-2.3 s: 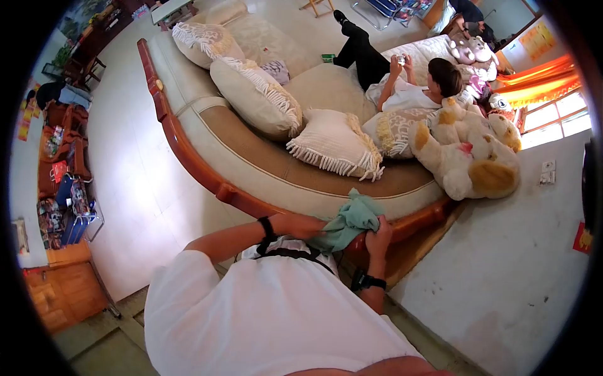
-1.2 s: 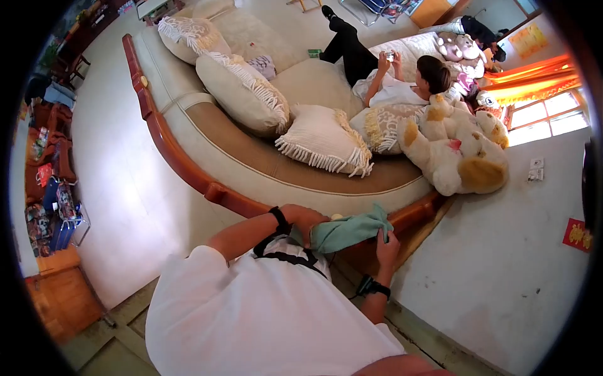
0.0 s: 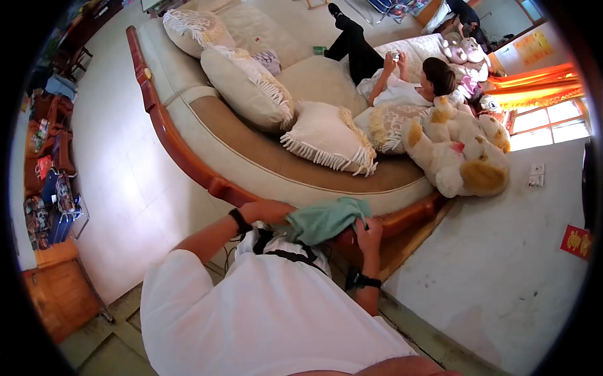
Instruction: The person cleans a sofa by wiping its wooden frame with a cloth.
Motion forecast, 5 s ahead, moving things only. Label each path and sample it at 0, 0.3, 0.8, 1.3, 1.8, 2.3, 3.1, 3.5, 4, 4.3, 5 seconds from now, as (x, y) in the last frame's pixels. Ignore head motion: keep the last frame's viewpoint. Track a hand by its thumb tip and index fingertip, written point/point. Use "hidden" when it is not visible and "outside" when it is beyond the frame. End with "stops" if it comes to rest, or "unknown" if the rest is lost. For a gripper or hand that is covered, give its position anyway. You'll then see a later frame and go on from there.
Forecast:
green cleaning cloth: (325, 221) (310, 217) (306, 221) (320, 221) (274, 208) (322, 221) (227, 186) (282, 214) (306, 213) (248, 187) (204, 122)
left hand: (284, 226)/(293, 214) (300, 229)/(306, 220) (269, 219)/(274, 205) (295, 230)/(303, 215) (257, 212)/(263, 198) (315, 233)/(324, 222) (212, 191)/(217, 176) (277, 220)/(283, 208) (289, 216)/(287, 213) (216, 183)/(219, 182) (179, 120)/(196, 108)
right hand: (357, 221)/(361, 224) (318, 220)/(325, 216) (342, 220)/(353, 219) (340, 219)/(351, 222) (295, 227)/(295, 219) (333, 239)/(333, 234) (237, 204)/(239, 182) (295, 223)/(294, 205) (311, 220)/(312, 205) (266, 193)/(281, 187) (215, 138)/(224, 140)

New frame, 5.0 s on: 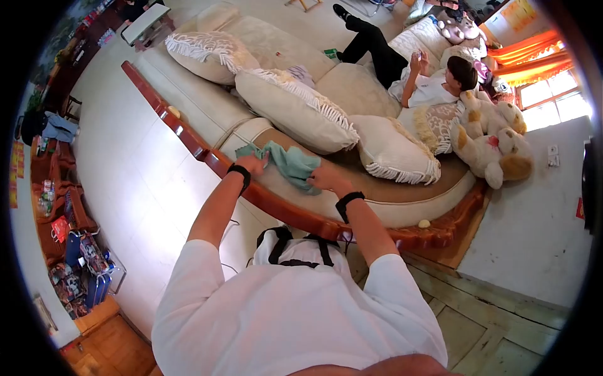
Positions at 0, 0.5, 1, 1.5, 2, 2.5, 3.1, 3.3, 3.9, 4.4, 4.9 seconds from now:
green cleaning cloth: (287, 164) (381, 197) (342, 180) (366, 195) (347, 177) (349, 180) (373, 193) (375, 198) (310, 169) (365, 181) (310, 167)
left hand: (256, 167)/(269, 149) (353, 197)/(357, 194) (329, 168)/(317, 166) (373, 190)/(368, 184) (344, 178)/(340, 170) (330, 170)/(319, 167) (363, 185)/(356, 178) (367, 194)/(365, 185) (285, 154)/(268, 145) (343, 183)/(336, 175) (291, 166)/(274, 156)
right hand: (308, 181)/(313, 179) (408, 192)/(410, 190) (361, 180)/(363, 182) (372, 177)/(374, 177) (376, 178)/(378, 181) (364, 191)/(365, 185) (392, 212)/(395, 209) (384, 208)/(385, 204) (345, 193)/(349, 187) (379, 198)/(382, 197) (346, 194)/(346, 188)

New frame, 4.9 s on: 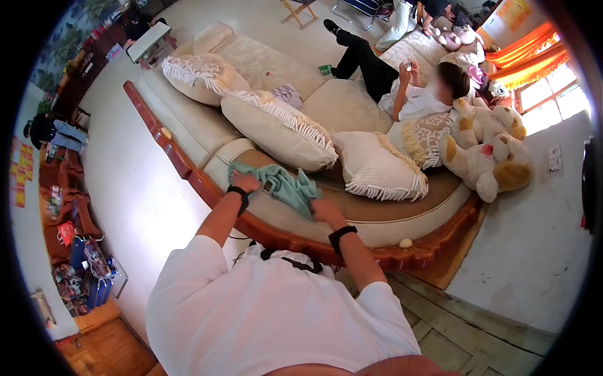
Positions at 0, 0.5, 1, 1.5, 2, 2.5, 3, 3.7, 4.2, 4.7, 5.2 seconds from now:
green cleaning cloth: (284, 185) (317, 195) (282, 189) (296, 191) (270, 193) (285, 213) (262, 215) (291, 244) (219, 205) (218, 184) (263, 207)
left hand: (266, 184)/(251, 174) (298, 212)/(302, 202) (255, 183)/(249, 175) (285, 216)/(293, 198) (280, 226)/(286, 219) (263, 228)/(272, 222) (252, 237)/(259, 213) (262, 247)/(283, 228) (204, 203)/(213, 183) (216, 189)/(214, 186) (226, 225)/(234, 213)
right hand: (319, 212)/(321, 206) (324, 201)/(326, 199) (324, 208)/(323, 203) (299, 198)/(303, 193) (293, 220)/(286, 211) (277, 231)/(278, 225) (270, 247)/(273, 226) (287, 245)/(308, 253) (218, 211)/(227, 198) (216, 217)/(219, 189) (248, 223)/(250, 214)

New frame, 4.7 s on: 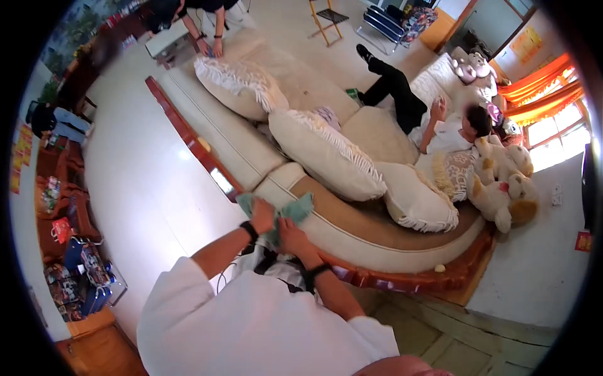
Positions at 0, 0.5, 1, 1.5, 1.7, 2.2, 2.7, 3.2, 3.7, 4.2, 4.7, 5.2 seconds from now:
green cleaning cloth: (281, 215) (333, 242) (311, 244) (234, 147) (229, 106) (227, 102) (237, 146) (229, 150) (237, 158) (234, 169) (228, 173) (227, 174)
left hand: (274, 220)/(272, 216) (294, 260)/(301, 248) (281, 245)/(290, 233) (235, 133)/(236, 124) (228, 104)/(225, 96) (234, 101)/(228, 93) (223, 152)/(235, 142) (200, 143)/(206, 136) (213, 169)/(221, 158) (221, 192)/(221, 182) (151, 157)/(148, 161) (169, 156)/(163, 160)
right hand: (282, 252)/(286, 222) (317, 258)/(322, 249) (299, 262)/(313, 239) (241, 167)/(257, 162) (200, 153)/(207, 151) (195, 159)/(204, 155) (237, 157)/(250, 148) (204, 165)/(218, 159) (218, 174)/(234, 159) (235, 192)/(239, 179) (233, 190)/(239, 179) (227, 188)/(238, 178)

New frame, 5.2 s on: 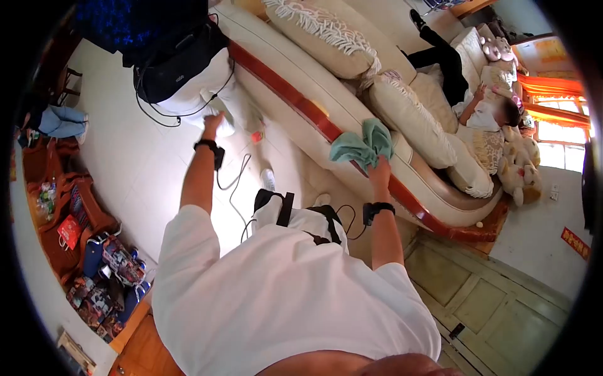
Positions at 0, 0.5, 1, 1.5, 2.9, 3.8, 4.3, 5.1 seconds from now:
green cleaning cloth: (363, 147) (336, 113) (372, 139) (344, 116) (269, 57) (217, 19) (239, 34) (207, 18)
left hand: (234, 114)/(219, 118) (316, 134)/(319, 109) (359, 156)/(363, 143) (312, 119)/(320, 113) (238, 66)/(252, 50) (189, 32)/(201, 20) (207, 37)/(225, 36) (187, 27)/(196, 24)
right hand: (367, 163)/(377, 153) (321, 124)/(327, 114) (371, 160)/(387, 153) (324, 123)/(338, 120) (254, 73)/(262, 58) (200, 19)/(209, 15) (227, 42)/(250, 46) (193, 31)/(205, 21)

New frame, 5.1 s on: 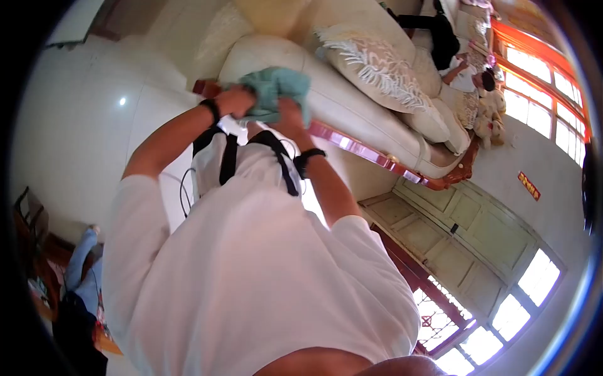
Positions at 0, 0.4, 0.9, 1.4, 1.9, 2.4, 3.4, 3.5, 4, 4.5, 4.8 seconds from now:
green cleaning cloth: (272, 91) (298, 113) (248, 90) (235, 84) (290, 104) (259, 86) (338, 120) (331, 119) (278, 100) (312, 120) (335, 124)
left hand: (238, 109)/(248, 96) (258, 120)/(278, 99) (218, 101)/(224, 78) (208, 91)/(208, 77) (238, 115)/(256, 90) (212, 113)/(221, 81) (293, 134)/(309, 115) (279, 129)/(295, 108) (230, 109)/(240, 86) (279, 127)/(289, 119) (304, 131)/(311, 127)
right hand: (267, 121)/(276, 99) (298, 133)/(310, 108) (231, 105)/(229, 85) (212, 100)/(216, 76) (286, 120)/(310, 108) (241, 118)/(247, 92) (313, 136)/(323, 118) (304, 131)/(311, 116) (243, 124)/(259, 99) (308, 135)/(315, 121) (332, 139)/(334, 127)

